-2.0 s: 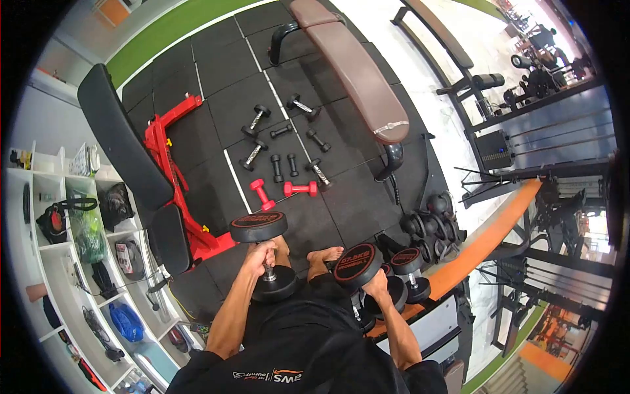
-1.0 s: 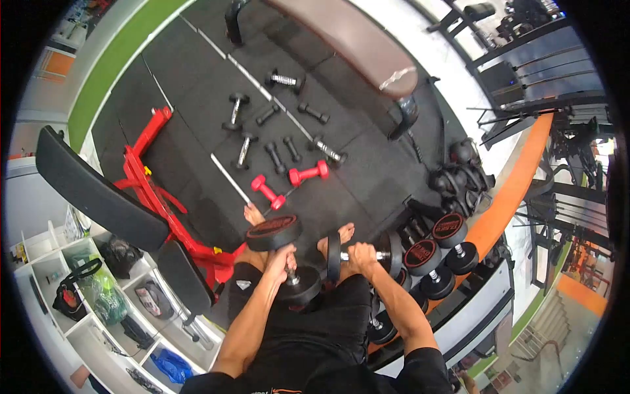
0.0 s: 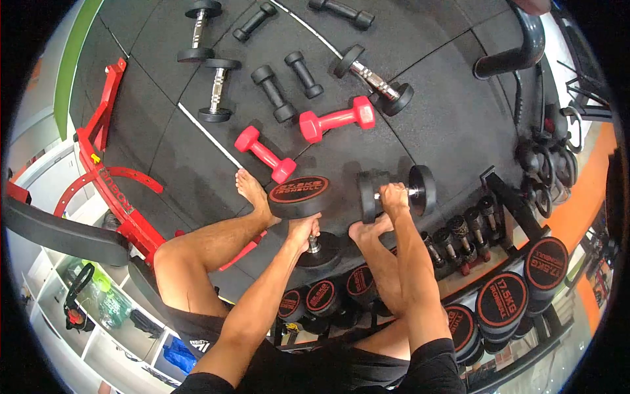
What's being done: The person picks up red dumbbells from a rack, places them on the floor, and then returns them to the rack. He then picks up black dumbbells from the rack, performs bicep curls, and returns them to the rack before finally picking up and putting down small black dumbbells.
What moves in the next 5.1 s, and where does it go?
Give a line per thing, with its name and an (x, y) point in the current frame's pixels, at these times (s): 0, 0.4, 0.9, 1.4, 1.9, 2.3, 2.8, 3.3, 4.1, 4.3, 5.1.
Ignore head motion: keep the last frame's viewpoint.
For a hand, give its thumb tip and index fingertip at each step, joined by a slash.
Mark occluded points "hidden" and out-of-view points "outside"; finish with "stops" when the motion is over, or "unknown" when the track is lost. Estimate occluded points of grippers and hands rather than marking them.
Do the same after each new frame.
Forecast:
large black dumbbell with chrome handle: (309, 227) (319, 201) (321, 192) stops
left hand: (319, 212)/(316, 218) (329, 191)/(326, 198) (331, 180)/(329, 187) (295, 203)/(281, 194) (240, 302)/(225, 255) (174, 372)/(166, 313) (133, 344)/(118, 274) (226, 258)/(205, 209) (271, 213)/(258, 167) (250, 261)/(229, 203) (115, 340)/(74, 275)
right hand: (385, 195)/(385, 195) (382, 187)/(382, 188) (381, 183)/(382, 186) (387, 223)/(393, 195) (388, 335)/(410, 299) (347, 390)/(396, 371) outside (349, 317)/(388, 282) (337, 243)/(364, 205) (333, 303)/(364, 261) outside

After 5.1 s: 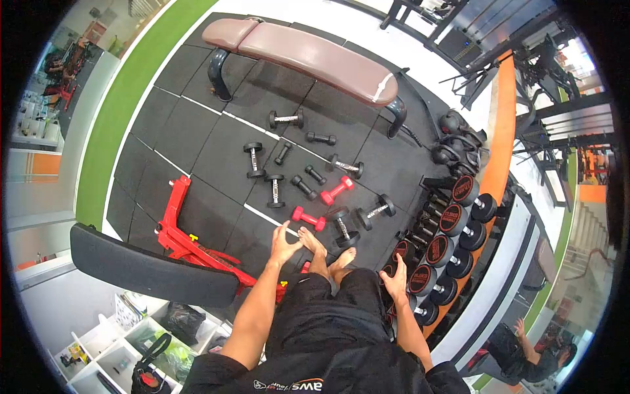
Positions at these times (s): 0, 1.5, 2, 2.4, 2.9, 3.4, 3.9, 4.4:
left hand: (302, 245)/(288, 222) (248, 234)/(242, 208) (254, 225)/(245, 197) (252, 198)/(244, 173) (253, 167)/(246, 149) (281, 166)/(274, 153) (288, 157)/(282, 148) (286, 153)/(283, 148)
right hand: (382, 274)/(400, 254) (302, 267)/(327, 249) (307, 250)/(331, 228) (297, 225)/(322, 204) (275, 204)/(299, 188) (297, 187)/(311, 177) (309, 174)/(316, 166) (317, 170)/(320, 166)

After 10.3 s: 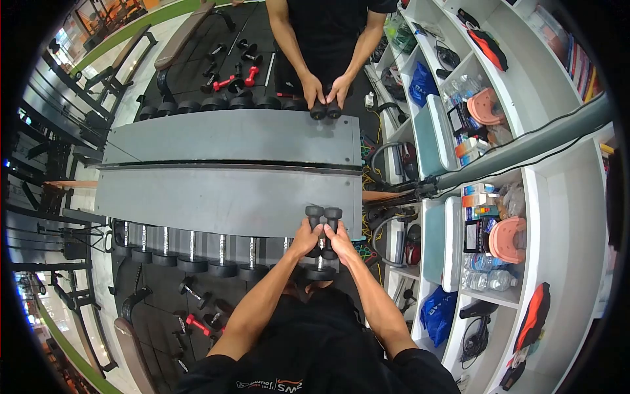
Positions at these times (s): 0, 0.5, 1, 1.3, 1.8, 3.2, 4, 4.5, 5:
small black dumbbell: (314, 230) (318, 207) stops
small black dumbbell: (332, 231) (333, 208) stops
left hand: (321, 225)/(312, 221) (325, 201)/(314, 199) (328, 198)/(314, 196) (325, 201)/(314, 197) (324, 198)/(312, 200) (304, 227)/(303, 219) (310, 289)/(293, 271) (263, 319)/(237, 308) (210, 356)/(196, 355)
right hand: (326, 225)/(329, 222) (328, 204)/(334, 199) (329, 198)/(340, 195) (328, 200)/(335, 196) (327, 201)/(338, 196) (338, 245)/(346, 226) (328, 298)/(328, 264) (282, 327)/(265, 294) (224, 359)/(196, 338)

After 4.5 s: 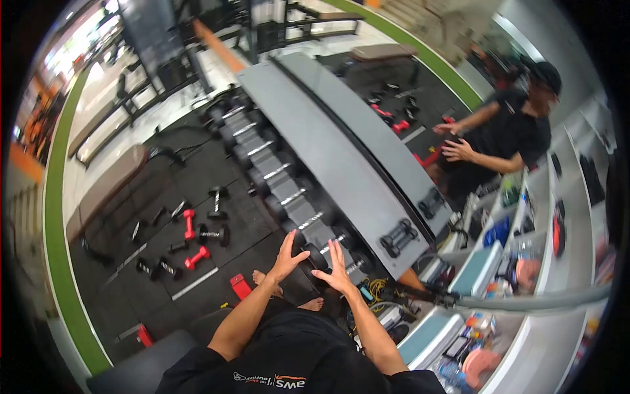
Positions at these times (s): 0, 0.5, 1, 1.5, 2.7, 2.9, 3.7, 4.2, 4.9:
left hand: (308, 254)/(294, 230) (220, 237)/(202, 225) (188, 234)/(171, 232) (167, 204)/(154, 212) unknown
right hand: (313, 273)/(332, 241) (231, 250)/(233, 213) (187, 239)/(180, 208) (162, 202)/(154, 180) (134, 186)/(123, 175) (136, 162)/(127, 154) (130, 138)/(118, 142) (122, 168)/(108, 178) (125, 198)/(117, 208)

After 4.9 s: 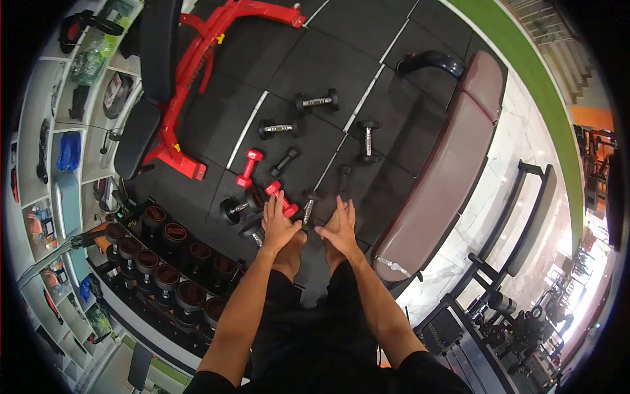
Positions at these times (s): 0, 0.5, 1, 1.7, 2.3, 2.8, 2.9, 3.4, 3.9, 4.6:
medium black dumbbell: (285, 162) (285, 162) (285, 162) (283, 161) (296, 194) (279, 242) (270, 264) (159, 348) (141, 375) outside
medium black dumbbell: (344, 181) (344, 181) (344, 181) (352, 183) (338, 204) (312, 238) (304, 251) (172, 331) (131, 353) (137, 390)
left hand: (299, 224)/(280, 192) (298, 181)/(287, 159) (293, 168)/(284, 152) (286, 163)/(283, 157) (305, 190)/(301, 192) (286, 227)/(290, 230) (274, 243)/(282, 249) (148, 329)/(167, 338) (126, 360)/(134, 355) outside
right hand: (317, 231)/(340, 198) (323, 193)/(345, 179) (328, 175)/(350, 177) (349, 178)/(355, 179) (330, 192)/(336, 197) (297, 225)/(298, 231) (285, 237)/(288, 245) (149, 322)/(164, 330) (124, 354)/(132, 356) outside

